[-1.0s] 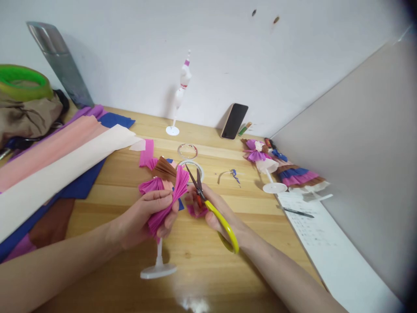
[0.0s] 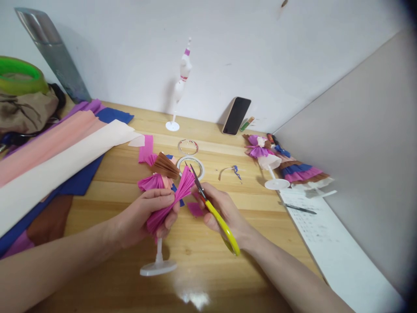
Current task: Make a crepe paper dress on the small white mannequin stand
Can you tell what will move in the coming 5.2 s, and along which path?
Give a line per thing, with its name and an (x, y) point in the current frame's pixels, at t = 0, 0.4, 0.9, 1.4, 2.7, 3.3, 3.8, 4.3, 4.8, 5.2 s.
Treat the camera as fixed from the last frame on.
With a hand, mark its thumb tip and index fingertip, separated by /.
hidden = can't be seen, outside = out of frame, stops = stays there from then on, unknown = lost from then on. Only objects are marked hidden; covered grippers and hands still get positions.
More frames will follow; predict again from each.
scissors with red and yellow handles: (207, 202) (206, 201) (207, 201) (212, 199) (213, 204) (213, 205) (216, 203) (215, 203) (219, 202) (220, 201)
right hand: (206, 222)/(193, 201) (197, 220)/(194, 205) (193, 214)/(191, 203) (196, 209)/(211, 209) (201, 218)/(199, 209) (196, 216)/(201, 211) (194, 211)/(214, 211) (202, 220)/(198, 202) (201, 206)/(209, 211) (209, 213)/(206, 205)

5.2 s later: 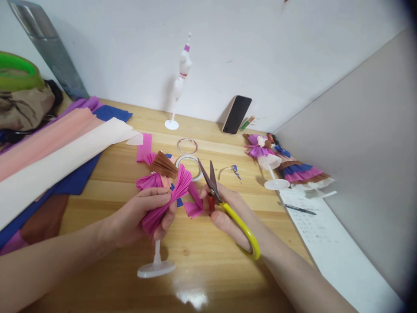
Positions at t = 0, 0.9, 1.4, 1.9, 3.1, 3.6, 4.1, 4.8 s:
scissors with red and yellow handles: (219, 202) (217, 228) (214, 241) (203, 241) (199, 241) stops
pleated pink crepe paper: (173, 196) (128, 124) (127, 145) (165, 164) (173, 174) (168, 185) (168, 182) (160, 172)
left hand: (175, 196)/(172, 211) (124, 138)/(124, 149) (133, 139)/(137, 146) (154, 166)/(158, 177) (171, 191)/(174, 194) (186, 220)/(195, 218) (179, 199)/(176, 225) (166, 193)/(170, 202)
right hand: (207, 214)/(204, 205) (204, 235)/(199, 223) (220, 256)/(205, 243) (213, 248)/(189, 225) (188, 201)/(182, 204) (185, 214)/(169, 213) (183, 194)/(169, 221) (177, 219)/(200, 225)

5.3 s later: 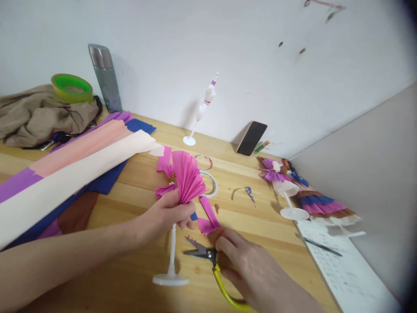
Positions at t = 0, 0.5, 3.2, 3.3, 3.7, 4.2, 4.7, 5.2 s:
scissors with red and yellow handles: (214, 258) (214, 259) (225, 220) (226, 220) (230, 223) (225, 221) (230, 221) (233, 231)
pleated pink crepe paper: (188, 177) hidden (203, 195) (203, 195) (203, 193) (204, 197) (203, 195) (185, 160)
right hand: (230, 268)/(214, 258) (237, 275)/(217, 256) (207, 224)/(210, 210) (208, 225)/(210, 211) (217, 230)/(214, 214) (209, 225)/(210, 212) (217, 222)/(217, 220) (216, 236)/(221, 227)

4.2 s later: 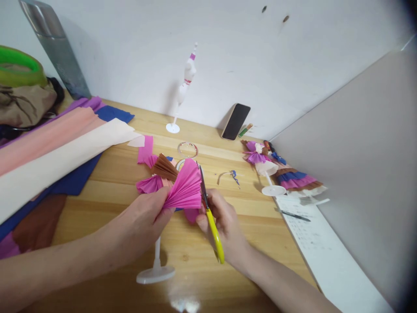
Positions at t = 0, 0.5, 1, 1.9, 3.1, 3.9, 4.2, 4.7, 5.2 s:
scissors with red and yellow handles: (208, 210) (213, 209) (216, 218) (200, 232) stops
pleated pink crepe paper: (186, 187) (185, 185) (160, 149) (145, 148) (145, 142) (97, 138) (108, 172) (112, 183) (117, 198)
pink crepe paper scrap strip: (192, 215) (192, 215) (192, 215) (188, 192) (205, 187) stops
left hand: (175, 202)/(176, 211) (174, 201)/(175, 210) (160, 175)/(153, 181) (159, 177)/(147, 178) (156, 169)/(147, 172) (110, 161)/(102, 165) (105, 181)/(104, 182) unknown
right hand: (191, 216)/(193, 202) (199, 212)/(200, 209) (200, 225)/(204, 215) (184, 217)/(183, 221) (220, 173)/(221, 179) (221, 174)/(219, 179) (218, 177)/(216, 182) (219, 177)/(217, 182) (217, 177)/(216, 178)

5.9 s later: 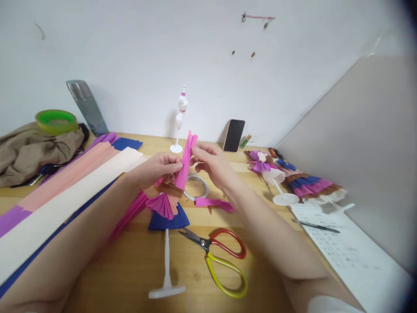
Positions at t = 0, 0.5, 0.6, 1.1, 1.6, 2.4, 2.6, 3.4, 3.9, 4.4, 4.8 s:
pink crepe paper rectangle: (186, 162) (181, 168) (180, 167) (182, 164) (180, 160) (182, 157) (182, 157) (182, 173) (180, 172) (181, 179) (181, 179)
left hand: (187, 166)/(177, 175) (187, 166)/(182, 174) (184, 164)/(181, 174) (178, 162)/(177, 170) (177, 157)/(177, 164) (177, 155)/(179, 157) (178, 157)/(181, 151) (184, 160)/(180, 155) (182, 162)/(178, 163) (183, 164)/(176, 175) (183, 157)/(178, 175)
right hand: (192, 149)/(192, 153) (184, 155)/(190, 163) (185, 153)/(187, 161) (185, 162)/(184, 160) (186, 156)/(192, 158) (190, 153)/(195, 153) (194, 155)/(195, 152) (187, 160)/(189, 156) (186, 163)/(191, 167) (184, 164)/(190, 172) (184, 165)/(189, 172)

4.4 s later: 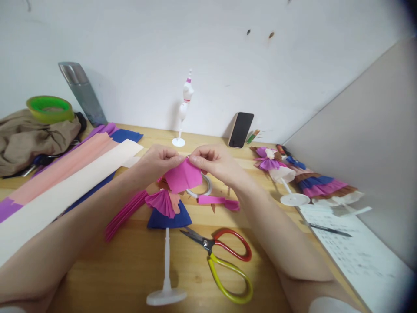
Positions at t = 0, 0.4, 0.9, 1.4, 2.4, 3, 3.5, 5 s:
pink crepe paper rectangle: (183, 176) (183, 175) (184, 175) (186, 179) (184, 167) (188, 158) (190, 158) hidden
pink crepe paper scrap strip: (218, 202) (218, 202) (218, 202) (218, 202) (218, 202) (218, 202) (210, 199) (217, 171)
left hand: (186, 159)/(178, 172) (187, 152)/(179, 172) (186, 157)/(175, 170) (189, 163)/(181, 171) (186, 156)/(183, 162) (187, 153)/(186, 157) (189, 155)/(186, 161) unknown
right hand: (187, 160)/(194, 169) (187, 161)/(193, 169) (188, 160)/(191, 166) (187, 160)/(190, 167) (187, 157)/(189, 159) (192, 152)/(196, 154) (213, 202)/(221, 202) (219, 173)/(224, 173)

